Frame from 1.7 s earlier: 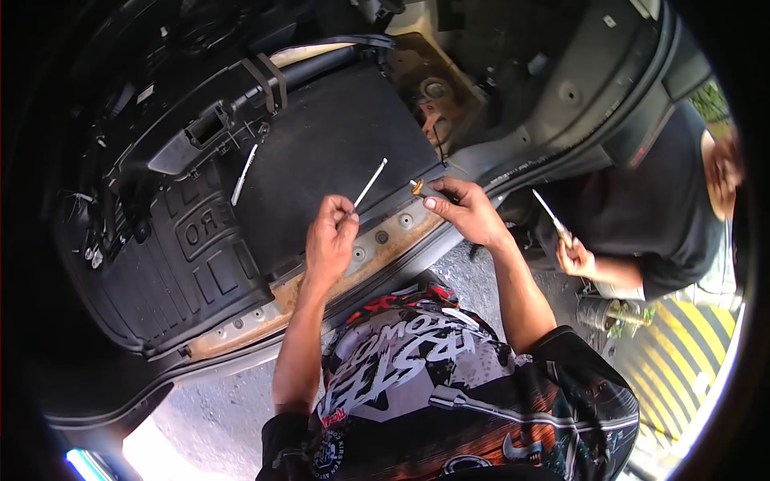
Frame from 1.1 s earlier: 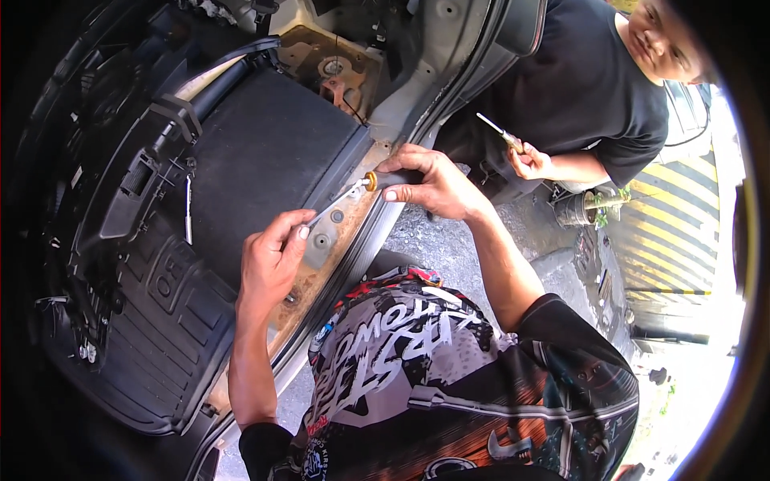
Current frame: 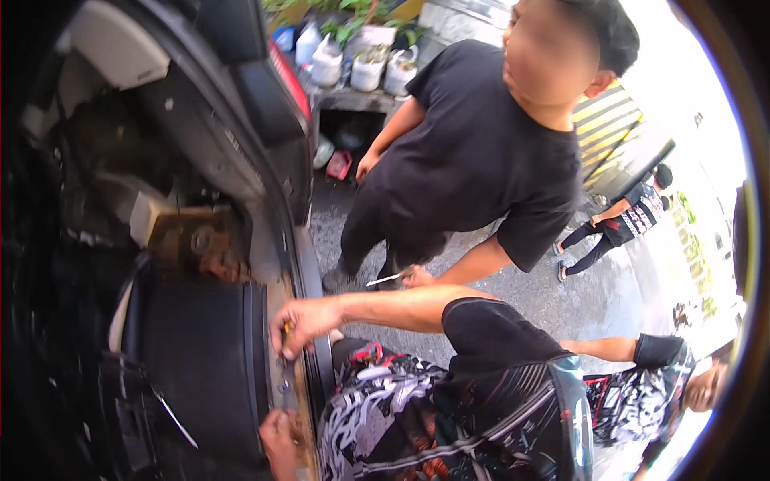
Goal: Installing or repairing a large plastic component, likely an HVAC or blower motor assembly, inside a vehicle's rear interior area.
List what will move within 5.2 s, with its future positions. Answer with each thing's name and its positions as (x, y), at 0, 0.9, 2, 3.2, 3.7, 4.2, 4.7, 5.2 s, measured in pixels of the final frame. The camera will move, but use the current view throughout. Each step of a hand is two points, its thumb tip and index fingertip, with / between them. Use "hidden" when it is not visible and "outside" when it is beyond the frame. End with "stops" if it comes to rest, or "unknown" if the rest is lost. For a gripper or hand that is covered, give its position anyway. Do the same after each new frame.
black and orange screwdriver: (288, 333) (217, 303) (95, 323) (151, 209) (157, 204) (202, 371) (253, 372) (263, 376)
metal screwdriver shaft: (285, 382) (233, 326) (154, 348) (213, 226) (211, 244) (246, 400) (261, 387) (263, 392)
black plastic HVAC blower assembly: (114, 403) (114, 403) (97, 418) (162, 353) (182, 404) stops
left hand: (283, 414)/(292, 415) (237, 333)/(242, 336) (128, 480)/(128, 464) (231, 331)/(225, 328) (306, 356)/(276, 344) (255, 402)/(239, 386) (265, 387)/(262, 374) (267, 390)/(264, 379)
right hand: (297, 361)/(284, 357) (204, 295)/(208, 302) (106, 346)/(107, 335) (158, 230)/(152, 222) (147, 224)/(145, 215) (199, 366)/(182, 371) (238, 385)/(217, 355) (253, 388)/(238, 353)

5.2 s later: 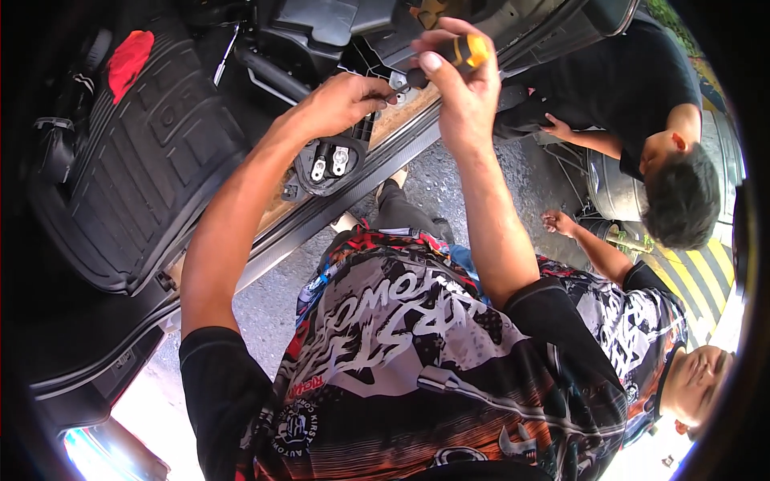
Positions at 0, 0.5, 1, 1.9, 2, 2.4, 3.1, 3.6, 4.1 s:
black and orange screwdriver: (452, 58) (444, 66) (444, 52) (438, 79) (438, 62) (428, 65) (449, 68) (464, 84) (534, 131)
metal screwdriver shaft: (399, 90) (403, 96) hidden hidden hidden hidden (395, 96) (399, 107) (488, 81)
left hand: (387, 105)/(393, 98) (391, 110)/(393, 100) (410, 89)/(415, 61) (432, 96)/(422, 82) (436, 96)/(419, 73) (431, 100)/(414, 74) (354, 109)/(366, 90) (369, 122)/(374, 106) (392, 115)/(389, 103)
right hand: (433, 53)/(456, 22) (434, 49)/(435, 31) (442, 66)/(439, 42) (452, 86)/(435, 71) (433, 76)/(435, 54) (430, 79)/(444, 62) (438, 68)/(439, 37) (464, 85)/(466, 61) (550, 128)/(539, 124)

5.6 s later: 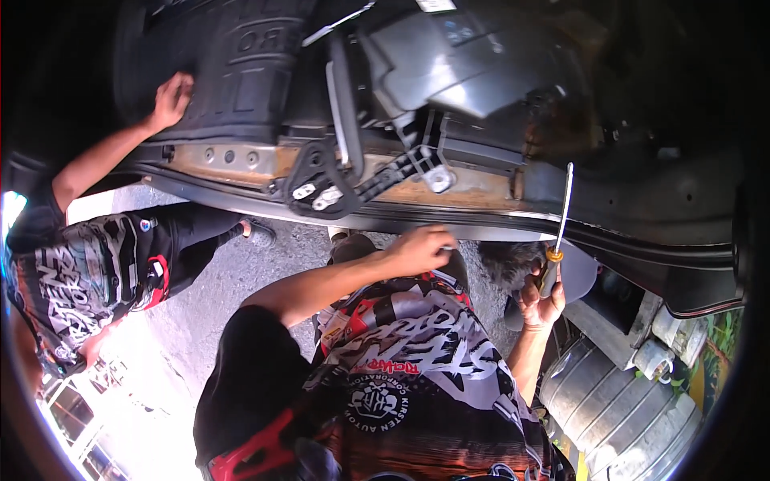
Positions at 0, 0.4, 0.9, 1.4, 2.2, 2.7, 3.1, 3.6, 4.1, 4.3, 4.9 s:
black and orange screwdriver: (550, 272) (495, 279) (455, 287) (501, 159) (460, 124) (458, 129) (460, 130) (463, 132) (395, 132) (413, 115) (412, 112)
metal screwdriver shaft: (565, 204) (521, 190) (428, 202) hidden hidden hidden hidden hidden hidden hidden hidden
left hand: (445, 256)/(452, 246) (302, 191)/(298, 178) (291, 170)/(290, 156) (321, 136)/(336, 112) (416, 126)/(440, 105) (418, 125)/(443, 107) (418, 127)/(442, 109) (417, 130)/(440, 109) (435, 142)/(458, 113) (449, 142)/(463, 107) (434, 134)/(449, 102)
right hand: (561, 286)/(551, 248) (507, 298)/(494, 258) (451, 314)/(480, 281) (466, 154)/(513, 133) (426, 118)/(476, 105) (424, 124)/(476, 111) (425, 125)/(476, 116) (429, 118)/(479, 123) (380, 138)/(393, 103) (423, 106)/(461, 100) (397, 120)/(422, 106)

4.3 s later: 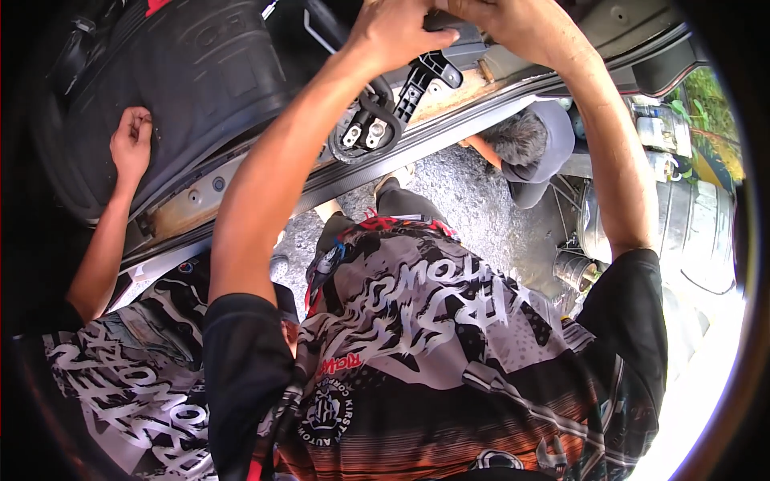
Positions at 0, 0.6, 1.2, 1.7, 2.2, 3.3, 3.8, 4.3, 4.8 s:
black and orange screwdriver: (438, 14) (458, 3) outside (486, 1) hidden (559, 28) (533, 12) (517, 52) (501, 38)
left hand: (454, 35)/(445, 11) (446, 32)/(438, 9) (454, 32)/(447, 10) (456, 26)/(449, 6) (473, 34)/outside (396, 54)/(392, 24) (424, 68)/(406, 66) (404, 73)/(394, 69) (409, 57)/(396, 54)
right hand: (452, 2)/outside (455, 8)/outside (453, 1)/outside outside (493, 6)/outside (553, 45)/(551, 4) (542, 41)/outside (532, 57)/(516, 32) (507, 50)/(484, 18)

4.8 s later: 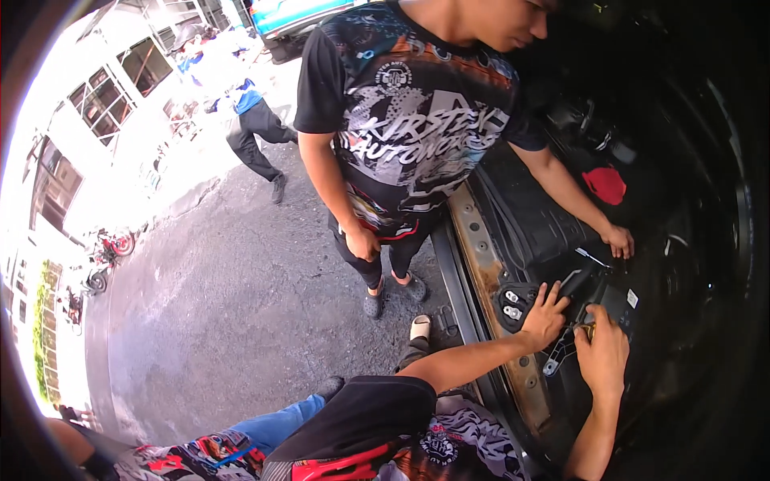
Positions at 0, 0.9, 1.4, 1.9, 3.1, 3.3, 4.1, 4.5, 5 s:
black and orange screwdriver: (588, 327) (620, 330) (627, 376) (622, 369) (593, 381) (611, 367) (605, 330) (608, 338) (609, 338)
metal screwdriver shaft: hidden (592, 322) (603, 364) hidden hidden hidden hidden hidden hidden
left hand: (559, 328)/(560, 322) (556, 329)/(561, 320) (557, 326)/(560, 317) (557, 322)/(558, 315) (560, 323)/(562, 316) (563, 319)/(564, 312) (591, 342)/(612, 316) (601, 344)/(610, 328) (603, 342)/(607, 330)
right hand: (583, 333)/(594, 313) (610, 330)/(624, 318) (620, 373)/(633, 366) (611, 367)/(627, 358) (588, 385)/(593, 368) (600, 365)/(611, 359) (611, 334)/(617, 325) (616, 335)/(620, 338) (603, 344)/(607, 331)

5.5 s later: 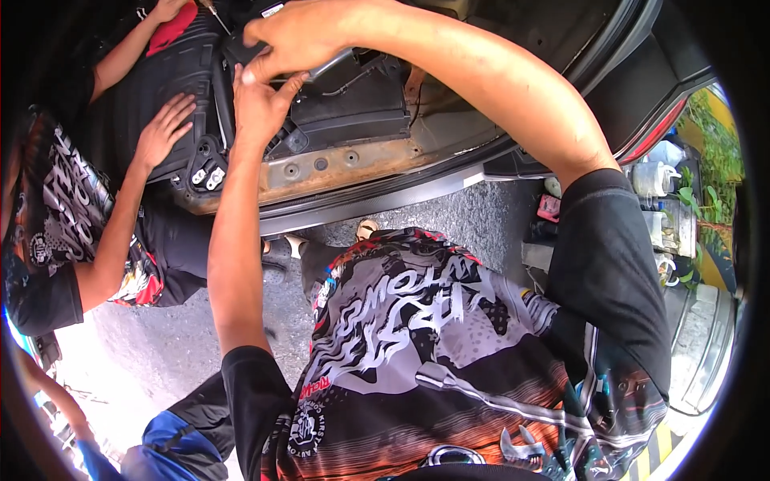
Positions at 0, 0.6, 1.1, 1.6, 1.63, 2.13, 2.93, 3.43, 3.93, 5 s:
black and orange screwdriver: (276, 72) (275, 65) (288, 53) (313, 16) (324, 9) (339, 8) (360, 8) hidden hidden hidden
left hand: (301, 75)/(287, 58) (301, 77)/(292, 63) (314, 74)/(301, 58) (334, 63)/(315, 43) (338, 59)/(318, 39) (336, 52)/(317, 37) (385, 46)/(358, 33) (408, 42)/(386, 24) (352, 38)/(328, 22) (329, 52)/(301, 42)
right hand: (268, 71)/(275, 54) (266, 73)/(268, 53) (300, 64)/(285, 53) (306, 30)/(287, 8) (308, 23)/(296, 4) (279, 31)/(279, 20) (370, 101)/(360, 95) (329, 106)/(319, 102) (254, 111)/(247, 111) (190, 153)/(184, 163)

